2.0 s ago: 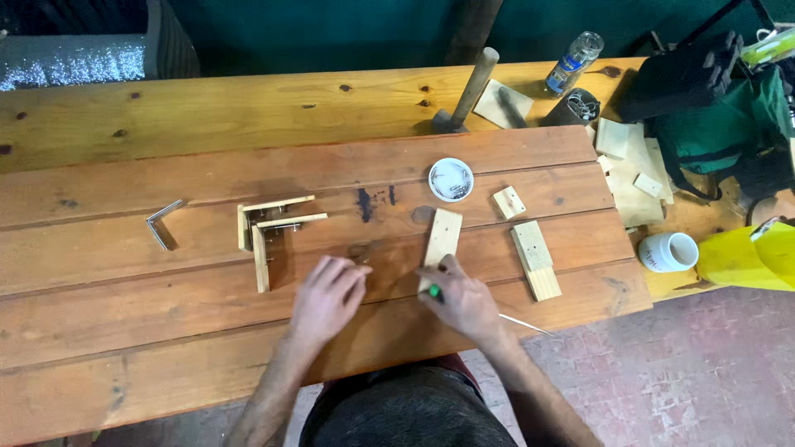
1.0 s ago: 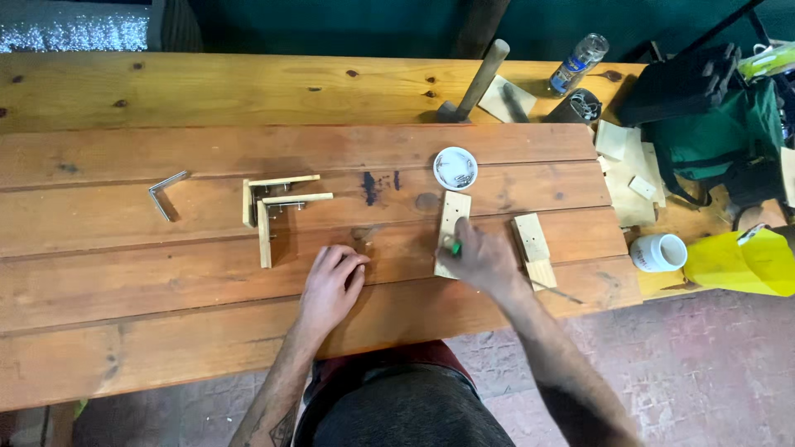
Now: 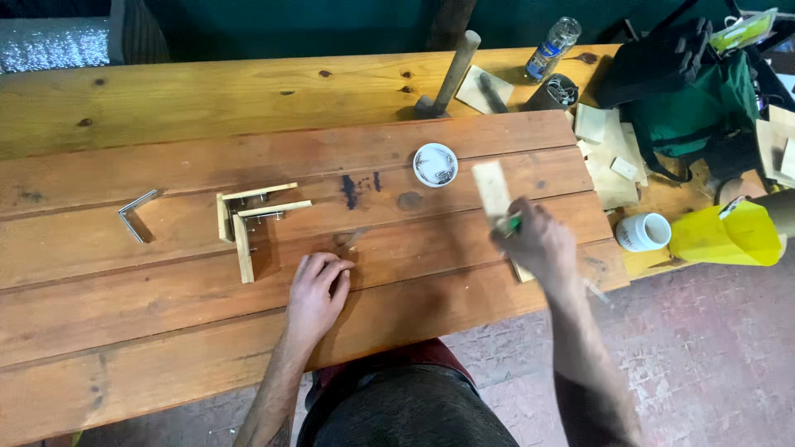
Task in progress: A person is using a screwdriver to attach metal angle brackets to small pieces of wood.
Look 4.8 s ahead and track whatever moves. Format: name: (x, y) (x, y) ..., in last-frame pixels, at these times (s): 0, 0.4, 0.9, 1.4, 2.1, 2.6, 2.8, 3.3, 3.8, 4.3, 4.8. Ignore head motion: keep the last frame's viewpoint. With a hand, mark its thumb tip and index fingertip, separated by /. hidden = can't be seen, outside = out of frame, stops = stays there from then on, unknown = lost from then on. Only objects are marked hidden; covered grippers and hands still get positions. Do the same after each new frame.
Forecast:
green-handled screwdriver: (554, 258) (553, 200) (544, 207) (541, 199) (472, 267) (470, 271) (470, 272) (470, 271) (445, 256) (454, 258) (456, 258)
long drilled wooden plank: (497, 201) (496, 157) (490, 159) stops
short flat wooden piece: (275, 209) (275, 209) (275, 209) (275, 209) (275, 209) (275, 208) (278, 209) (328, 211) (367, 254) (376, 248) (379, 245)
wooden piece with metal angle bracket: (244, 248) (244, 248) (244, 248) (244, 248) (244, 248) (281, 259) (295, 264) (328, 273) (334, 293) (345, 238) (346, 241)
left hand: (344, 272)/(352, 270) (344, 271)/(352, 269) (342, 271)/(350, 268) (343, 270)/(349, 267) (315, 261)/(323, 257) (255, 221)/(264, 204) (260, 213)/(269, 210) (330, 242)/(324, 220) (359, 273)/(366, 247) (327, 223)/(338, 212) (372, 263)/(346, 223)
right hand: (493, 238)/(512, 220) (495, 181)/(512, 164) (484, 189)/(502, 167) (493, 163)/(500, 153) (401, 258)/(409, 223) (401, 258)/(408, 220) (402, 257)/(408, 221) (402, 259)/(408, 220) (390, 263)/(376, 245) (396, 264)/(392, 238) (393, 264)/(393, 238)

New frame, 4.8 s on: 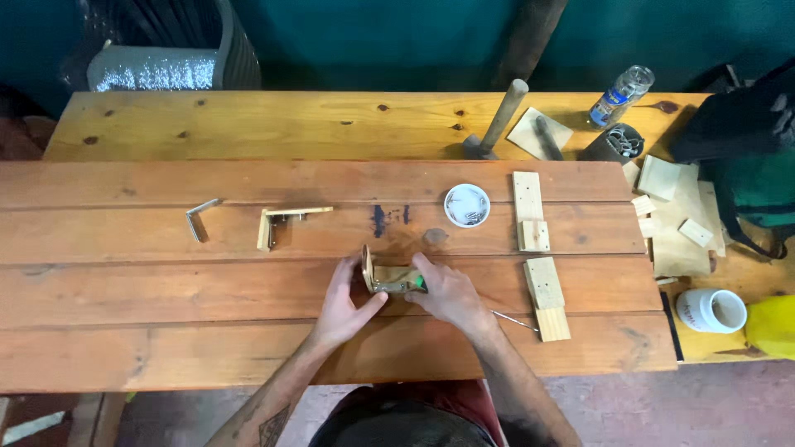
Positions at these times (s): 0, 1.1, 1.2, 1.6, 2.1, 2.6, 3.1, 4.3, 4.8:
green-handled screwdriver: (473, 304) (465, 293) (463, 291) (421, 252) (424, 256) (419, 258) (395, 260) (394, 269) (392, 268)
right hand: (409, 299)/(414, 273) (401, 292)/(405, 265) (400, 292)/(404, 263) (404, 257)/(413, 223) (417, 247)/(418, 232) (419, 254)/(413, 248) (385, 264)/(397, 237) (388, 274)/(392, 266) (401, 265)/(378, 252)

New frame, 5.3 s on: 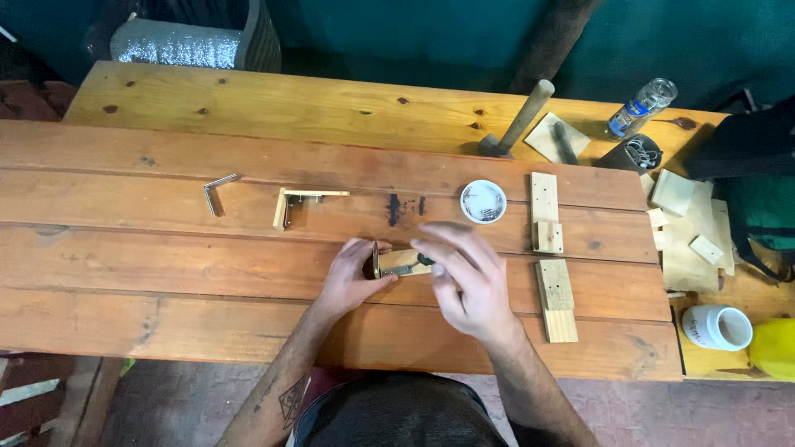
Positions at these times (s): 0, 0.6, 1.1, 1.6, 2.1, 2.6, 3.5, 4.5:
green-handled screwdriver: (422, 260) (426, 250) (435, 240) (467, 280) (528, 238) (492, 195) (421, 251) (386, 259)
right hand: (439, 259)/(409, 243) (430, 248)/(428, 218) (437, 242)/(434, 206) (410, 271)/(417, 263) (482, 211)/(480, 203) (486, 199)/(489, 165) (407, 251)/(417, 226) (380, 267)/(381, 245)

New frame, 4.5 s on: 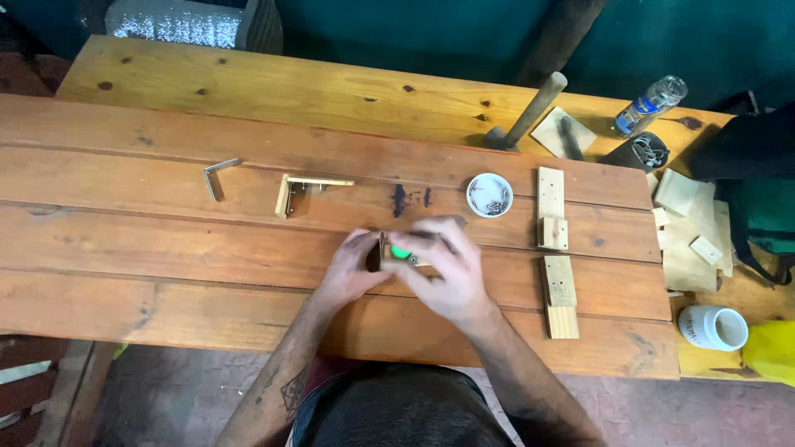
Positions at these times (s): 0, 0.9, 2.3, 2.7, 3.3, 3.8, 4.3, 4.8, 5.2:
green-handled screwdriver: (399, 252) (410, 244) (460, 277) (531, 230) (504, 269) (513, 296) (614, 279) (561, 295) (535, 304)
small wooden block: (555, 232) (555, 232) (555, 232) (555, 232) (555, 232) (555, 232) (555, 234) (503, 264) (487, 261)
short flat wooden piece: (412, 256) (416, 254) (401, 252) (416, 254) (429, 259) (450, 259) (488, 261) stops
wooden piece with metal angle bracket: (381, 250) (382, 249) (381, 251) (381, 250) (363, 232) stops
left hand: (394, 274)/(389, 242) (395, 273)/(392, 241) (394, 274)/(394, 236) (395, 274)/(395, 236) (392, 260)/(384, 227) (386, 255)/(384, 240) stops
right hand: (392, 260)/(394, 238) (409, 245)/(400, 219) (399, 267)/(404, 261) (484, 199)/(483, 190) (446, 266)/(429, 250) (440, 285)/(453, 260) (543, 235)/(567, 238) (491, 263)/(513, 236) (474, 273)/(496, 260)

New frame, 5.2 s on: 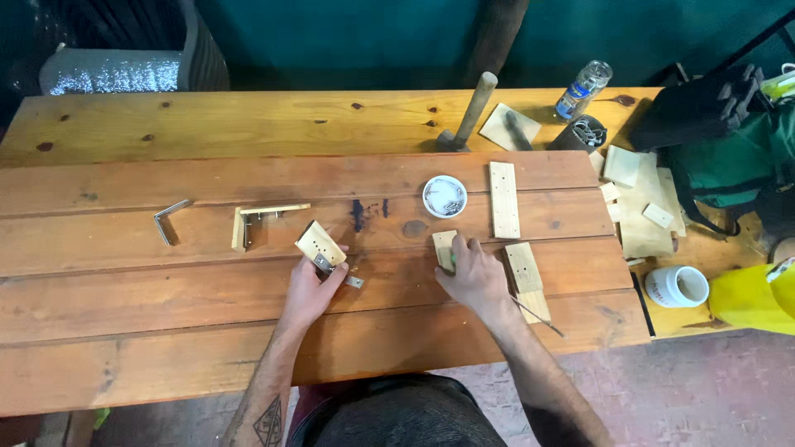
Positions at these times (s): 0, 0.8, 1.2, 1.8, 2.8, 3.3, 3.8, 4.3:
green-handled screwdriver: (501, 292) (561, 244) (448, 266) (466, 271) (414, 232) (396, 247) (383, 257) (387, 246)
small wooden block: (447, 258) (506, 205) stops
short flat wooden piece: (447, 255) (504, 204) stops
wooden piece with metal angle bracket: (320, 247) (327, 246) (364, 271) (385, 271) stops
left hand: (346, 269)/(346, 252) (353, 267)/(336, 250) (362, 298)/(363, 262) (367, 291)/(359, 249) (376, 292)/(372, 260) stops
right hand: (438, 272)/(458, 256) (490, 217)/(521, 207) (401, 278)/(374, 248) (402, 290)/(401, 256) (399, 230)/(398, 215) (385, 252)/(376, 236) (372, 267)/(373, 239) (387, 254)/(383, 239)

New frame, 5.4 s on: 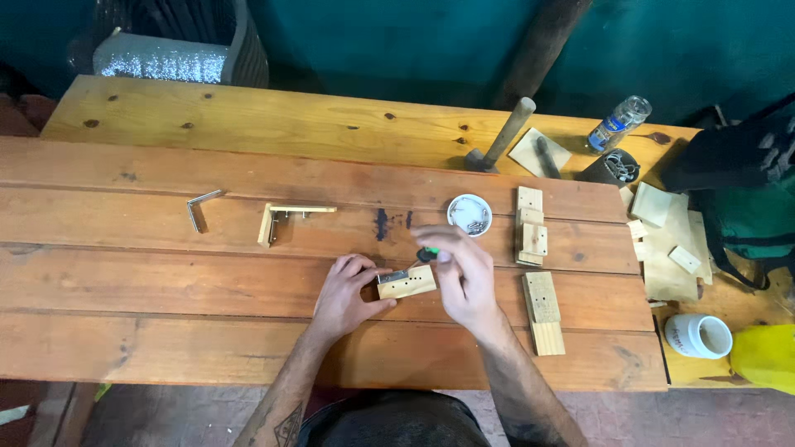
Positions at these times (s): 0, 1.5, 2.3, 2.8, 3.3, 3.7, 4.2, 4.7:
green-handled screwdriver: (425, 256) (424, 248) (421, 251) (417, 260) (421, 250) (423, 247) (426, 247) (471, 281)
right hand: (441, 246)/(413, 241) (427, 244)/(421, 220) (426, 246)/(417, 227) (422, 250)/(415, 235) (420, 248)/(411, 223) (423, 242)/(418, 212) (424, 247)/(424, 208) (409, 266)/(413, 260)

